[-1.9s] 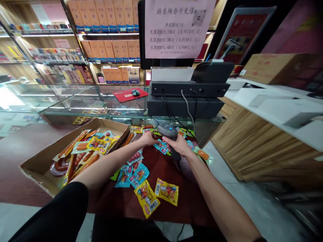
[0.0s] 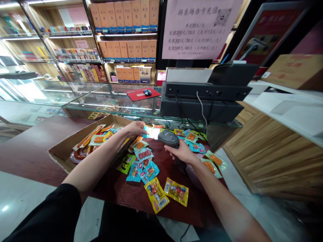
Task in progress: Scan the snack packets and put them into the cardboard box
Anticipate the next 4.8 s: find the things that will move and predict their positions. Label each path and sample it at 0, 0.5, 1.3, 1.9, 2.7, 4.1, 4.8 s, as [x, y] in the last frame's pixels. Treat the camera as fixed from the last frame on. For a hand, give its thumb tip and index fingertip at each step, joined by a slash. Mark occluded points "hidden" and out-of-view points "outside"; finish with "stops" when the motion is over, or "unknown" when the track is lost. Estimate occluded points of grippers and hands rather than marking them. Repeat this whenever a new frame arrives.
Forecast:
gray handheld barcode scanner: [169, 140] [169, 139] [173, 138] [190, 131] [189, 131] [158, 136] [157, 136]
blue mini-sausage packet: [151, 132] [149, 129] [123, 134] stops
blue mini-sausage packet: hidden hidden hidden [181, 140] [179, 140] [139, 130] [126, 123]
left hand: [151, 134]/[145, 129] [147, 130]/[142, 125] [125, 121]/[121, 122] [177, 138]/[173, 134] [177, 144]/[175, 137] [144, 130]/[137, 126] [130, 122]/[124, 120]
right hand: [164, 146]/[167, 148] [164, 146]/[167, 149] [167, 144]/[169, 147] [183, 135]/[185, 139] [183, 136]/[185, 140] [153, 144]/[157, 145] [153, 144]/[158, 145]

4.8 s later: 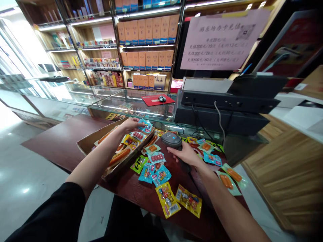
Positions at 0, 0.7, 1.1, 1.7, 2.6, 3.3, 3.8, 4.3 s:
gray handheld barcode scanner: [172, 141] [177, 140] [200, 138] [208, 138] [192, 143] [172, 139] [167, 141] [165, 142]
lime green snack packet: hidden hidden [181, 138] [188, 140] [172, 142] [156, 130] [151, 129] [152, 131]
left hand: [147, 125]/[141, 123] [131, 119]/[128, 120] [167, 128]/[161, 128] [186, 142]/[184, 138] [171, 145]/[166, 141] [153, 133]/[148, 131] [149, 131]/[147, 129] [150, 132]/[147, 130]
right hand: [167, 148]/[171, 150] [172, 146]/[174, 150] [192, 144]/[194, 148] [201, 141]/[200, 146] [186, 149]/[188, 152] [167, 146]/[170, 147] [162, 149]/[165, 150] [161, 149]/[165, 151]

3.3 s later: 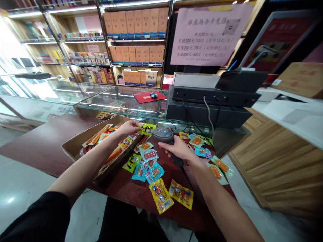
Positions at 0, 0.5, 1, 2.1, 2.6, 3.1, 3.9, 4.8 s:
gray handheld barcode scanner: [164, 136] [158, 138] [157, 139] [168, 133] [180, 132] [190, 137] [180, 141] [158, 134]
lime green snack packet: [147, 128] [142, 127] [143, 129] [107, 120] hidden hidden hidden hidden
blue mini-sausage packet: hidden hidden hidden [161, 135] [161, 135] [165, 136] hidden [140, 127]
left hand: [144, 130]/[140, 129] [141, 129]/[139, 127] [141, 130]/[138, 128] [103, 115]/[103, 115] [145, 121]/[144, 122] [167, 140]/[163, 135] unknown
right hand: [159, 144]/[162, 144] [154, 146]/[157, 147] [153, 147]/[157, 148] [162, 139]/[165, 143] [175, 137]/[176, 142] [183, 141]/[184, 145] [175, 146]/[176, 149] [152, 141]/[156, 142]

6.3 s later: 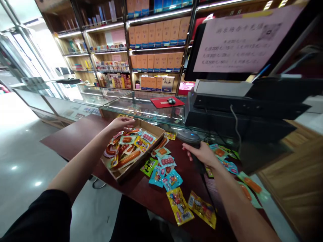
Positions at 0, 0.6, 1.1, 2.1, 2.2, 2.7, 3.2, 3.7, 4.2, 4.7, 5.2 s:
gray handheld barcode scanner: [189, 138] [218, 144] [217, 143] [198, 149] [198, 149] [190, 148] [191, 148] [190, 149] [189, 148] [193, 147] [207, 144]
small yellow snack packet: [171, 136] [178, 138] [183, 140] [178, 149] [178, 146] [173, 135] [172, 136] [169, 130] [135, 129] hidden hidden
small yellow snack packet: hidden hidden hidden hidden hidden hidden hidden [170, 136] [170, 136] [170, 136] [178, 142]
left hand: [136, 121]/[134, 122] [190, 140]/[188, 137] [189, 143]/[186, 137] [179, 151]/[176, 146] [179, 149]/[176, 143] [175, 139]/[171, 134] [172, 138]/[171, 135] [169, 134]/[166, 130] [134, 123]/[130, 121] [156, 130]/[152, 126] [176, 139]/[176, 136]
right hand: [182, 144]/[184, 149] [210, 146]/[210, 151] [210, 147]/[209, 151] [192, 154]/[194, 157] [192, 153]/[194, 157] [184, 155]/[187, 157] [185, 154]/[187, 156] [184, 154]/[187, 156] [183, 154]/[185, 158] [186, 152]/[188, 157] [200, 148]/[200, 152]

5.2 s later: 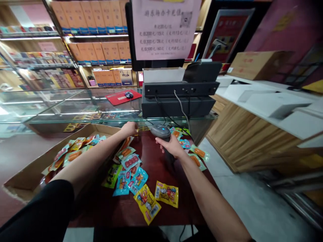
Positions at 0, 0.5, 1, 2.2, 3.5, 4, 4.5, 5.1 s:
gray handheld barcode scanner: [161, 132] [161, 135] [163, 133] [146, 144] [146, 144] [155, 139] [160, 138] [158, 140]
small yellow snack packet: [140, 137] [149, 140] [149, 137] [124, 138] hidden hidden hidden hidden
lime green snack packet: [127, 153] [127, 153] [127, 153] [127, 153] [127, 153] [127, 153] [141, 153] [141, 141]
left hand: [138, 134]/[137, 131] [149, 142]/[148, 138] [148, 139]/[149, 134] [126, 140]/[120, 136] [106, 132]/[104, 132] [142, 146]/[138, 142] [141, 159]/[142, 152] [137, 143]/[138, 145]
right hand: [155, 139]/[158, 142] [156, 141]/[159, 143] [158, 139]/[161, 143] [141, 153]/[144, 151] [141, 154]/[146, 155] [150, 146]/[154, 149] [156, 146]/[159, 149] [153, 148]/[156, 150]

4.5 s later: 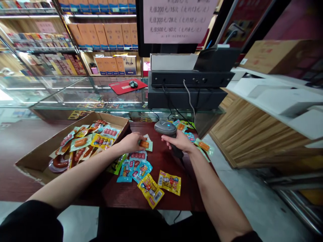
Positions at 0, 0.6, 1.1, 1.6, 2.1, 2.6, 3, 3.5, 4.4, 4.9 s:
gray handheld barcode scanner: [166, 129] [163, 131] stops
lime green snack packet: [145, 144] [145, 132] [143, 119] [141, 121] [141, 122] [124, 113] [85, 123] hidden hidden hidden
long yellow sausage stick packet: [131, 144] [131, 144] [131, 144] [131, 144] [131, 144] [131, 144] [131, 144] [131, 144] [141, 138] [145, 126]
left hand: [145, 149]/[146, 142] [142, 133]/[143, 135] [141, 122]/[141, 120] [140, 121]/[139, 121] [141, 122]/[139, 122] [124, 113]/[122, 114] [79, 110]/[79, 112] [129, 111]/[128, 113] [142, 144]/[141, 140] [145, 126]/[147, 124]
right hand: [161, 137]/[164, 140] [159, 139]/[161, 141] [156, 140]/[158, 141] [155, 140]/[159, 140] [156, 140]/[158, 141] [156, 141]/[158, 141] [155, 140]/[159, 143] [156, 140]/[159, 141] stops

